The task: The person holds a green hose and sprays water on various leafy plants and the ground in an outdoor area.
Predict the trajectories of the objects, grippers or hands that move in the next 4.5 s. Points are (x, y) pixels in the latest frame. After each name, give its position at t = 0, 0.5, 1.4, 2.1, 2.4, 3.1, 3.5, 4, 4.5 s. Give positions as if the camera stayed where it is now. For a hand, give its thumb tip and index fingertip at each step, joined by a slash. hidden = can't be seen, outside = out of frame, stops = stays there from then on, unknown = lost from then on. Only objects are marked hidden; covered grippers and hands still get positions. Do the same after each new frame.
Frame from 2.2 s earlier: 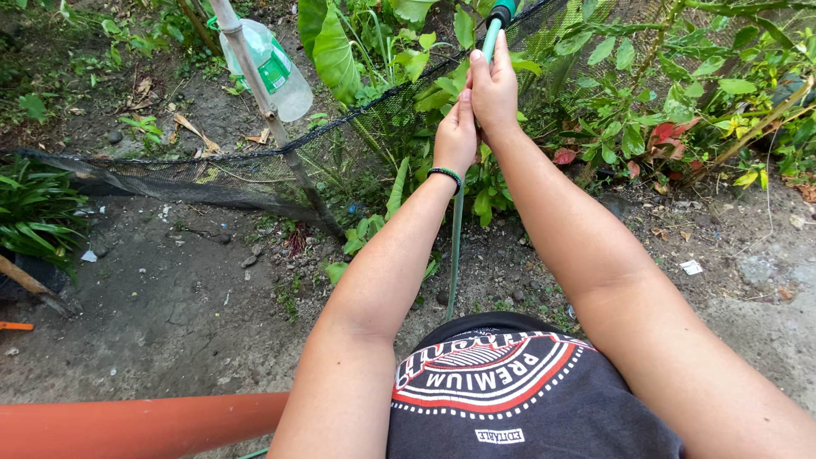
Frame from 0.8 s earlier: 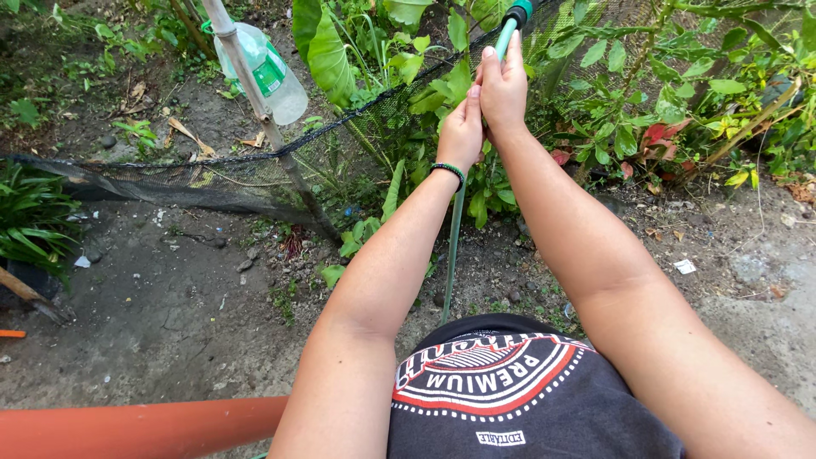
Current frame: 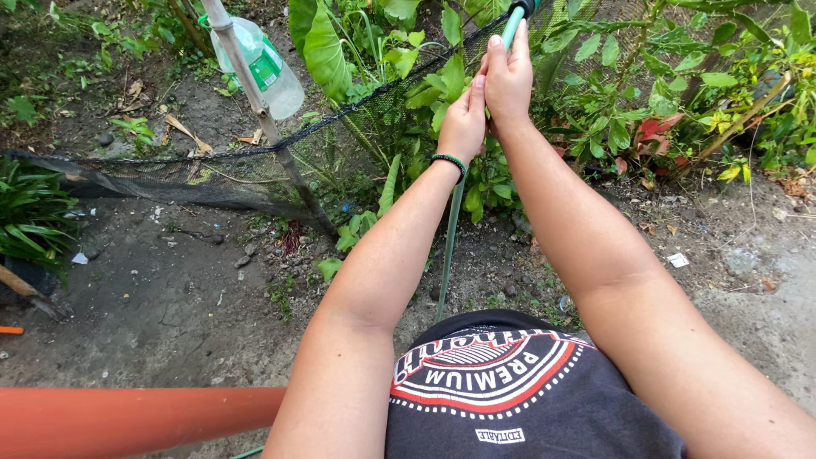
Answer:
green garden hose with spray nozzle: (513, 24) (513, 30) (519, 36) (534, 61) (546, 73) (542, 150) (595, 162) (716, 162) (796, 190)
left hand: (480, 78)/(491, 79) (482, 84)/(493, 87) (490, 90)/(502, 93) (501, 116)/(515, 119) (509, 125)/(522, 134) (517, 186)/(521, 186) (568, 201)/(570, 214) (663, 220)/(655, 216) (750, 256)/(739, 248)
right hand: (494, 39)/(520, 13) (495, 45)/(517, 20) (502, 50)/(524, 26) (514, 81)/(538, 57) (525, 91)/(549, 67) (530, 161)/(533, 146) (585, 168)/(579, 159) (716, 182)/(708, 163) (807, 216)/(795, 191)

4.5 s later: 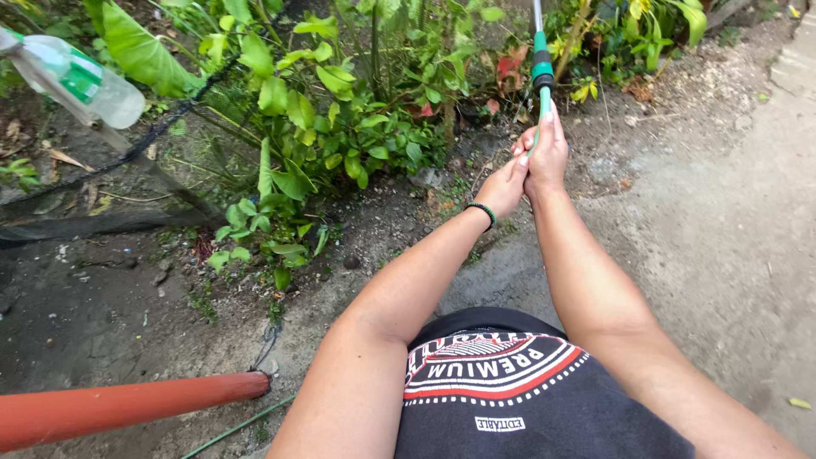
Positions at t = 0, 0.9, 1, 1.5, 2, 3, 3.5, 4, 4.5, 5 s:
green garden hose with spray nozzle: (546, 97) (523, 127) (523, 127) (508, 137) (501, 144) (456, 164) (418, 150) (390, 148) (373, 156) (358, 177)
left hand: (526, 158)/(531, 155) (514, 180)/(523, 185) (509, 182)/(518, 183) (494, 191)/(500, 199) (489, 201)/(492, 210) (441, 205)/(435, 198) (394, 197)/(394, 187) (363, 193)/(364, 182) (347, 191)/(348, 181) (335, 195)/(336, 185)
right hand: (550, 115)/(550, 98) (529, 140)/(524, 125) (528, 142)/(526, 127) (501, 151)/(508, 134) (498, 156)/(500, 140) (458, 168)/(453, 165) (418, 158)/(414, 152) (390, 156)/(389, 145) (373, 164)/(373, 153) (360, 181)/(359, 176)

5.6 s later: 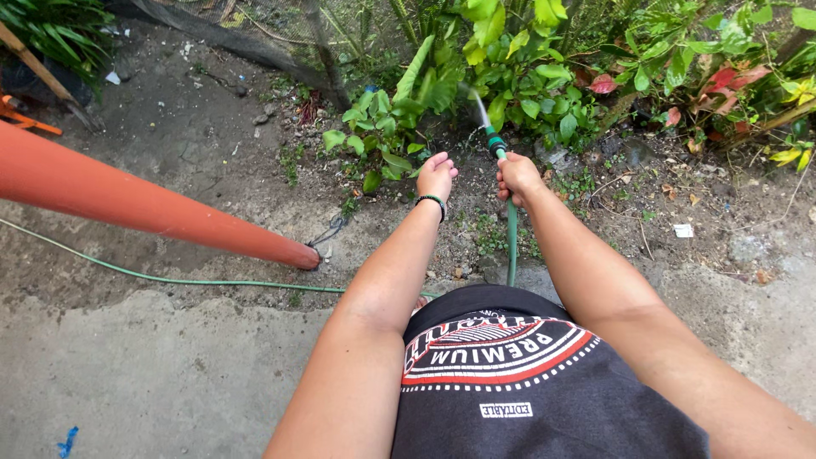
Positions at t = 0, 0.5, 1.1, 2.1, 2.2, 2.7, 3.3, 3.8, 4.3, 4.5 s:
green garden hose with spray nozzle: (501, 154) (476, 134) (456, 150) (472, 140) (473, 141) (474, 141) (478, 139) (475, 139) stops
left hand: (449, 162)/(447, 153) (436, 156)/(434, 147) (452, 62)/(457, 83) (460, 60)/(468, 75) (458, 62)/(469, 72) (464, 61)/(466, 81) (467, 65)/(480, 76) (464, 65)/(480, 76) (471, 68)/(470, 75) (456, 68)/(470, 75)
right hand: (499, 159)/(496, 161) (475, 147)/(474, 133) (458, 158)/(459, 141) (480, 128)/(473, 146) (482, 128)/(475, 146) (483, 131)/(477, 151) (486, 128)/(480, 147) (481, 130)/(474, 139) (474, 136)/(471, 151) (480, 135)/(476, 150)

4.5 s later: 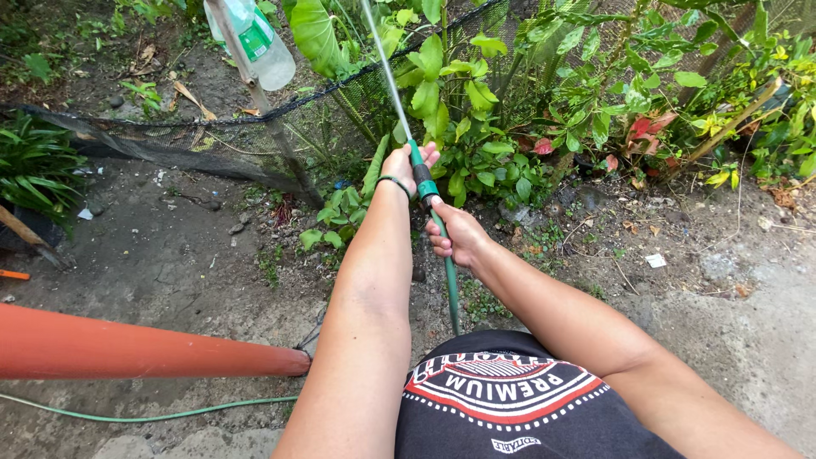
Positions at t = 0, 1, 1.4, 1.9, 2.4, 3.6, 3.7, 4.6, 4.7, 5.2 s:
left hand: (405, 140)/(419, 144) (405, 143)/(412, 148) (409, 141)/(419, 149) (416, 143)/(412, 154) (409, 148)/(413, 158) (409, 144)/(406, 156) (410, 145)/(408, 157) (400, 144)/(418, 153) (404, 146)/(417, 153) (405, 144)/(408, 158)
right hand: (435, 198)/(434, 212) (425, 201)/(425, 213) (429, 204)/(428, 217) (424, 210)/(423, 220) (423, 206)/(425, 217) (419, 210)/(419, 220) stops

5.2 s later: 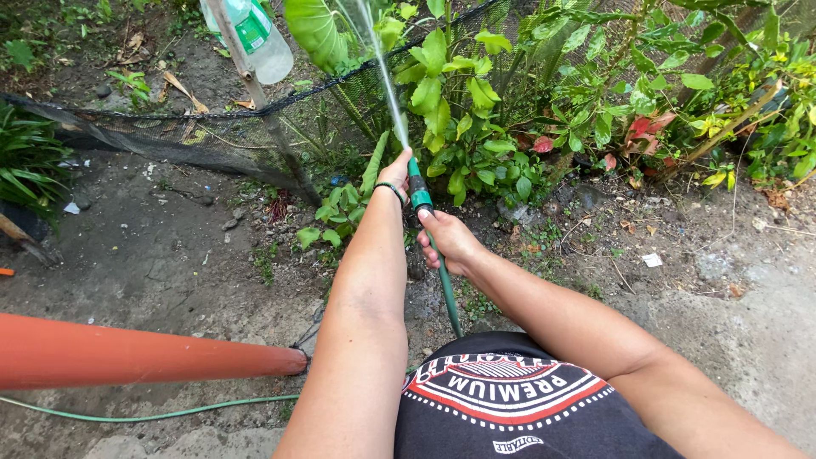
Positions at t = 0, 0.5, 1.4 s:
green garden hose with spray nozzle: (426, 215) (429, 193) (401, 160)
left hand: (409, 146)/(412, 160) (391, 145)/(393, 148) (384, 174)/(402, 164)
right hand: (422, 211)/(423, 225) (430, 188)/(430, 200) (400, 156)/(396, 172)

